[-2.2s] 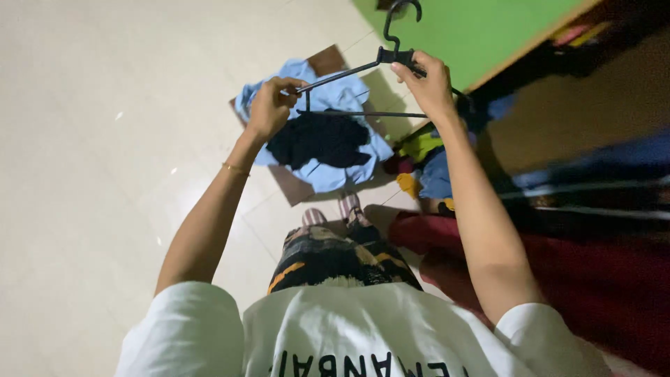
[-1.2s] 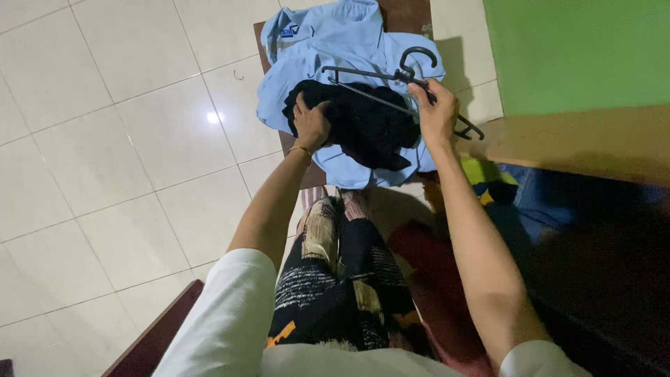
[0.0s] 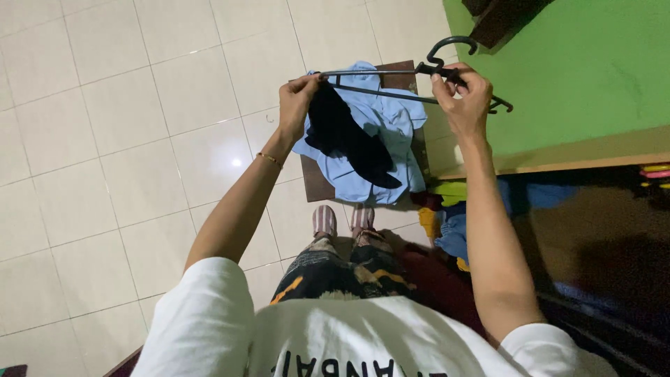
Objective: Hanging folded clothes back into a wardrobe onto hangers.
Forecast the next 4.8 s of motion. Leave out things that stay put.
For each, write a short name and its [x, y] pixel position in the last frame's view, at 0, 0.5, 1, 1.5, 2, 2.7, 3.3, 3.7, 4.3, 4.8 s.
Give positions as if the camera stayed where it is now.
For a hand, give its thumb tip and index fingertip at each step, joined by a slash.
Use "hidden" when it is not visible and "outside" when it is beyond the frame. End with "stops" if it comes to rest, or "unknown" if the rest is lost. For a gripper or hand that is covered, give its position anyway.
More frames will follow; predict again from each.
black plastic hanger: [421, 84] [430, 81] [401, 84] [392, 82] [415, 69] [385, 86] [367, 61] [376, 55] [340, 56] [335, 60]
black long-sleeved top: [345, 131] [347, 133] [352, 133] [341, 134] [339, 131] [347, 133] [341, 131] [344, 121] [344, 106] [345, 105]
left hand: [318, 80]/[325, 77] [313, 86]/[334, 68] [350, 87]/[365, 64] [333, 72]/[351, 64] [308, 76]/[320, 60] [366, 85]/[366, 76] [360, 62]/[363, 45] [365, 58]/[369, 39] [325, 58]/[325, 43] [315, 63]/[319, 50]
right hand: [435, 78]/[438, 79] [435, 66]/[446, 73] [390, 70]/[413, 84] [391, 64]/[406, 76] [410, 49]/[429, 67] [378, 72]/[406, 88] [385, 66]/[405, 64] [371, 90]/[369, 85] [425, 68]/[424, 57] [432, 57]/[424, 46]

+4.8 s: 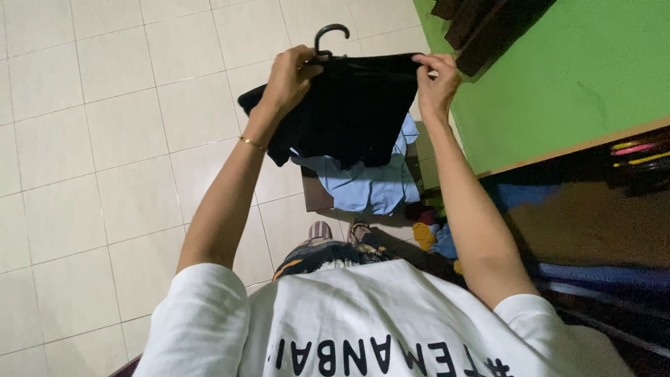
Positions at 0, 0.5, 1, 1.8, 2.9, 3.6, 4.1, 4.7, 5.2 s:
black plastic hanger: [335, 65] [355, 44] [386, 35] [373, 40] [391, 47] [361, 52] [354, 48] [369, 36] [362, 56]
black long-sleeved top: [343, 108] [349, 98] [369, 97] [366, 96] [360, 109] [353, 110] [349, 109] [364, 99] [358, 112]
left hand: [317, 67]/[321, 56] [345, 45]/[347, 35] [337, 62]/[317, 60] [333, 52]/[322, 44] [319, 67]/[317, 55] [329, 56]/[336, 51] [322, 54]/[329, 46] [310, 64]/[310, 49] [335, 77]/[342, 57]
right hand: [422, 66]/[415, 56] [384, 58]/[395, 37] [402, 38]/[408, 37] [390, 46]/[395, 45] [410, 53]/[415, 47] [417, 71]/[421, 67] [429, 50]/[430, 50] [439, 55]/[444, 51] [430, 71]/[434, 66]

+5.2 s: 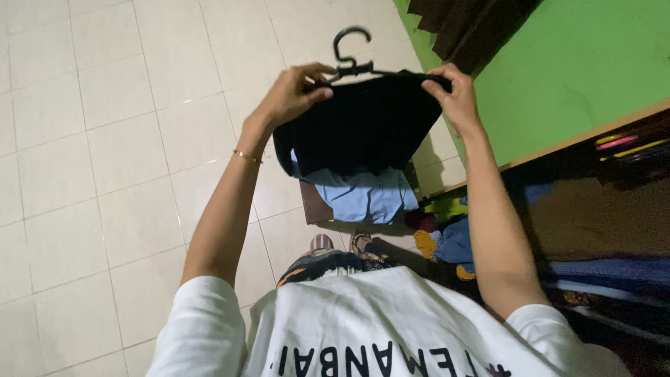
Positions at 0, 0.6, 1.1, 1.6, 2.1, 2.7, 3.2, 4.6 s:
black plastic hanger: [356, 73] [409, 106] [530, 165] [646, 196] outside outside outside hidden
black long-sleeved top: [354, 126] [373, 153] [452, 210] [549, 248] [563, 216] [564, 202] [578, 192] [602, 191]
left hand: [330, 94]/[336, 74] [382, 127]/[387, 127] [517, 185]/[523, 177] [618, 208]/[631, 204] outside outside outside [664, 197]/outside
right hand: [421, 85]/[425, 80] [430, 108]/[436, 99] [542, 161]/[551, 145] [665, 214]/[626, 200] [655, 202]/[669, 193] outside outside [597, 190]/[601, 191]

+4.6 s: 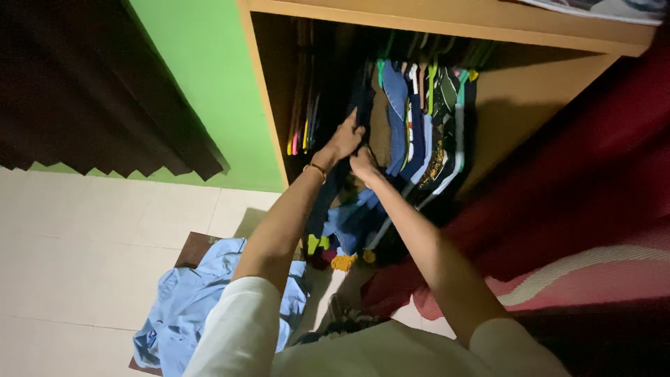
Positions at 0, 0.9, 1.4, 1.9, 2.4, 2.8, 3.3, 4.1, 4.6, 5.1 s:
black long-sleeved top: [340, 157] [338, 142] hidden hidden hidden hidden hidden hidden hidden hidden
light blue shirt: [236, 293] [236, 293] [236, 293] [236, 293] [236, 293] [236, 293] [159, 373] outside outside outside
left hand: [363, 128]/[358, 104] [279, 173]/[272, 152] [136, 316]/[119, 305] outside outside outside [193, 376]/outside outside/[98, 370] outside outside
right hand: [349, 151]/[354, 147] [281, 181]/[287, 128] [190, 267]/[169, 241] [201, 321]/[185, 312] [202, 336]/[187, 324] [205, 334]/[188, 301] [176, 363]/[177, 354] [87, 342]/[71, 342] [144, 301]/[117, 302] [112, 282]/[122, 295]

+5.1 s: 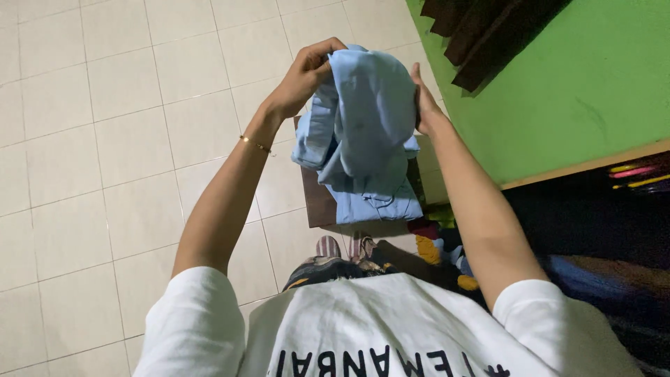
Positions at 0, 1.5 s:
light blue shirt: [358, 115] [352, 138]
left hand: [341, 58]/[351, 66] [341, 80]/[344, 103]
right hand: [418, 62]/[390, 75] [351, 89]/[353, 86]

